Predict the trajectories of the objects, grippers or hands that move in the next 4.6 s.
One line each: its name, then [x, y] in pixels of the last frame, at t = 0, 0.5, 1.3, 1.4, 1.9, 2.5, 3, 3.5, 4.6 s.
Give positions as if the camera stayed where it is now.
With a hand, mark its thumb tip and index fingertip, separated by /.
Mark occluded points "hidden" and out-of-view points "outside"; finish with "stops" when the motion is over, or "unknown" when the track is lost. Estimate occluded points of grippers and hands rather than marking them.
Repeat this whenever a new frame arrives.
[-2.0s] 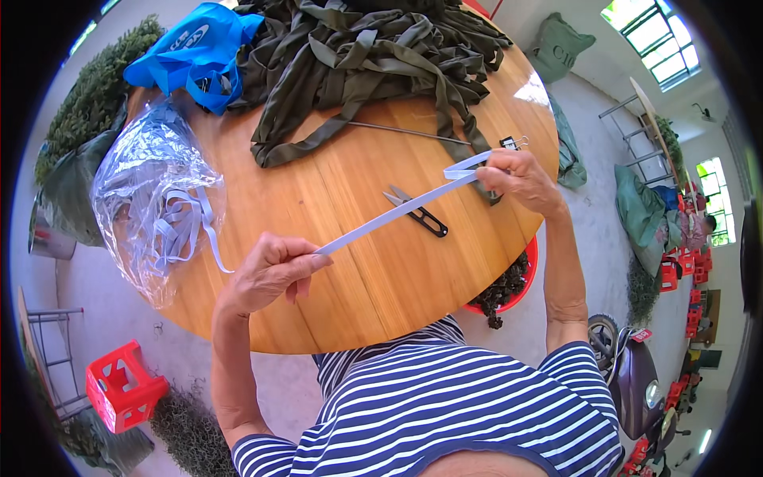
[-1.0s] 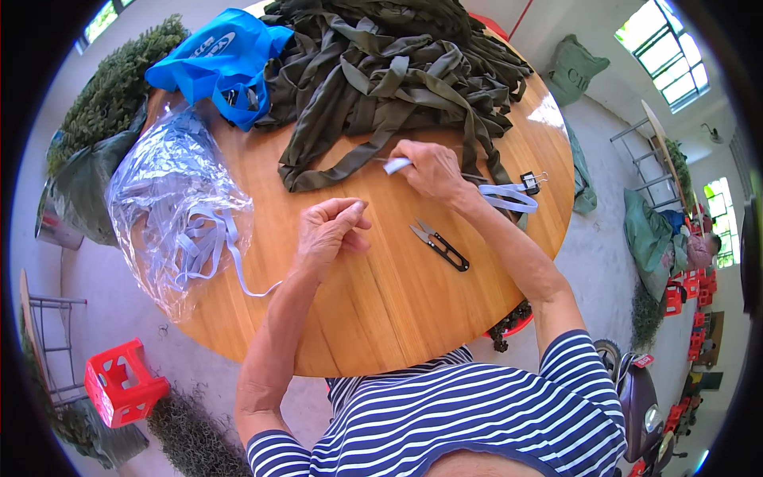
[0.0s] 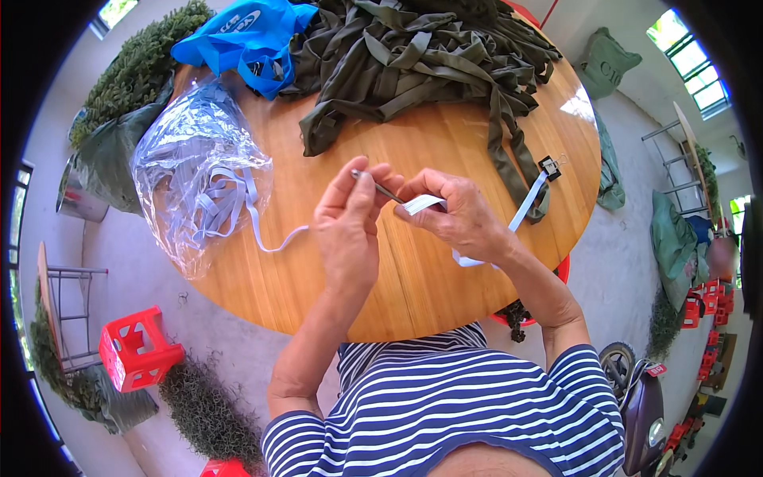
pale blue elastic band: [477, 260] [473, 237] [474, 258] [474, 260] [471, 263] [501, 201] [483, 252] [494, 249] [521, 258]
thin metal threading rod: [387, 193] [342, 252] [387, 275] [387, 279] [397, 282] [402, 274] [404, 274] [409, 258] [426, 202]
left hand: [358, 177]/[362, 156] [328, 173]/[334, 152] [385, 235]/[379, 203] [386, 235]/[382, 210] [394, 241]/[401, 221] [396, 234]/[402, 238] [403, 234]/[402, 242] [404, 240]/[403, 248] [428, 199]/[427, 203]
right hand: [402, 206]/[403, 201] [412, 178]/[399, 193] [407, 229]/[401, 216] [410, 232]/[403, 217] [414, 241]/[406, 223] [421, 249]/[426, 252] [450, 218]/[457, 230] [463, 214]/[458, 207] [490, 110]/[501, 105]

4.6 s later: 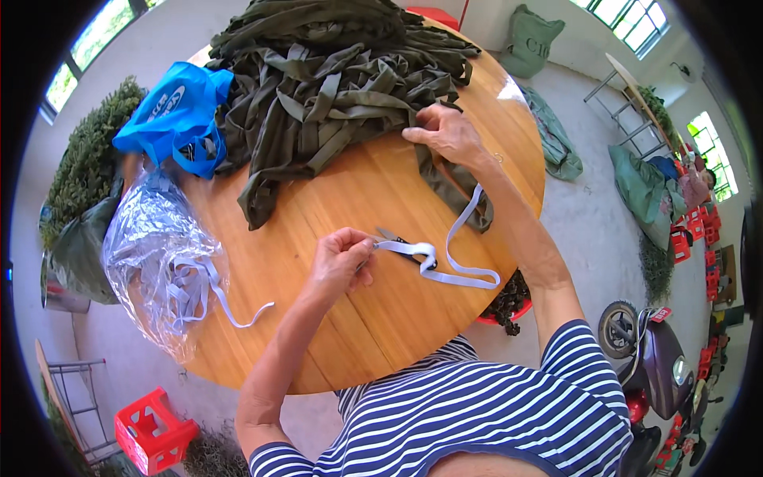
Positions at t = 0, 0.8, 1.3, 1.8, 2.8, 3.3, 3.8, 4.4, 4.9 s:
pale blue elastic band: [465, 280] [457, 300] [457, 300] [457, 300] [424, 308] [427, 323] [439, 323] [438, 318] [447, 237]
thin metal threading rod: [372, 243] [307, 305] [307, 305] [307, 305] [308, 240] [334, 233] [349, 239] [353, 239] [359, 291]
olive green fabric loop: [451, 179] [354, 251] [323, 216] [266, 229] [269, 291] [283, 287] [292, 288] [296, 286] [278, 287]
left hand: [371, 241]/[373, 244] [283, 228]/[294, 226] [248, 267]/[227, 255] [167, 203]/[189, 176] [206, 260]/[235, 221] [315, 293]/[328, 284] [334, 296]/[348, 299] [323, 298]/[337, 297] [310, 290]/[313, 284]
right hand: [412, 133]/[423, 124] [392, 102]/[394, 87] [380, 134]/[388, 142] [335, 269]/[329, 264] [307, 283]/[313, 288] [327, 282]/[332, 281] [337, 286]/[339, 280] [333, 275]/[339, 278] [385, 301]/[355, 287]

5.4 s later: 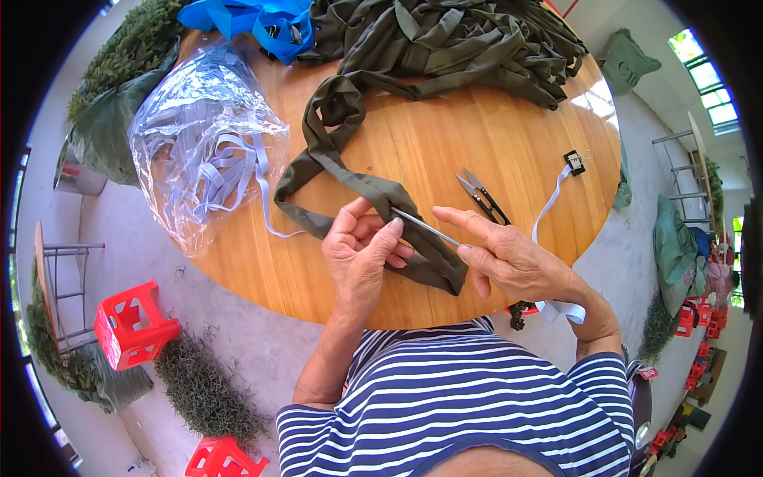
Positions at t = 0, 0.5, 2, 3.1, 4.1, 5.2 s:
pale blue elastic band: [546, 210] [543, 214] [540, 224] [486, 290] [544, 207] [553, 205]
olive green fabric loop: [376, 193] [392, 190] [409, 195] [401, 207] [387, 165] [379, 184]
left hand: [396, 222]/[379, 196] [409, 209]/[415, 202] [435, 215]/[437, 233] [344, 172]/[360, 195] [272, 153]/[299, 148] [323, 156]/[343, 162]
right hand: [466, 250]/[439, 213] [446, 236]/[428, 195] [458, 247]/[451, 206] [489, 258]/[483, 252] [488, 247]/[498, 222] [484, 260]/[484, 241]

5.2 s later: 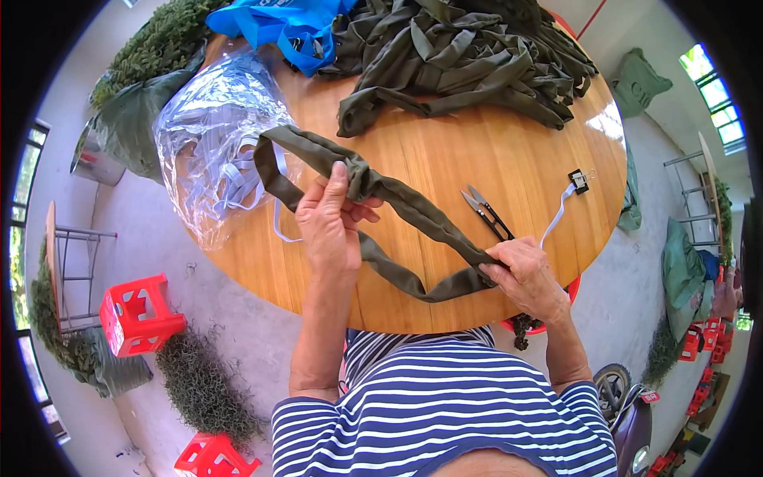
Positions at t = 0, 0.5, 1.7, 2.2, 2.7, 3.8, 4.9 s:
pale blue elastic band: [554, 221] [539, 246] [551, 226] [541, 236] [549, 226] [540, 217] [418, 173]
olive green fabric loop: [387, 193] [400, 192] [387, 206] [398, 222] [378, 220] [424, 235] [406, 240]
left hand: [337, 164]/[355, 171] [416, 218]/[432, 224] [322, 175]/[342, 183] [359, 197]/[376, 194] [322, 190]/[341, 188] [412, 226]/[423, 225] [360, 201]/[373, 191]
right hand: [484, 272]/[485, 253] [440, 233]/[434, 199] [458, 263]/[468, 195] [457, 256]/[444, 222] [471, 280]/[468, 270] [454, 258]/[447, 225] [472, 291]/[468, 244]

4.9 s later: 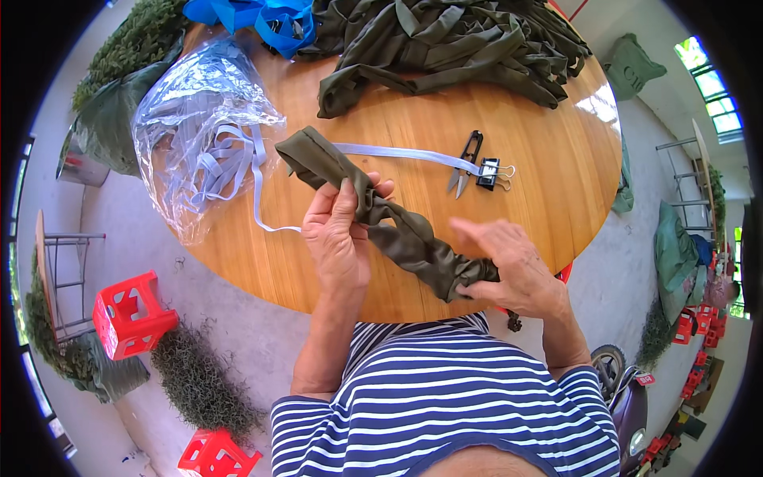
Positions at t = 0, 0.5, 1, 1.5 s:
left hand: [343, 185]/[357, 173] [374, 186]/[389, 180] [363, 179]/[379, 173] [370, 203]/[409, 196]
right hand: [465, 276]/[460, 226] [440, 244]/[431, 194] [455, 258]/[440, 235] [441, 266]/[434, 225]

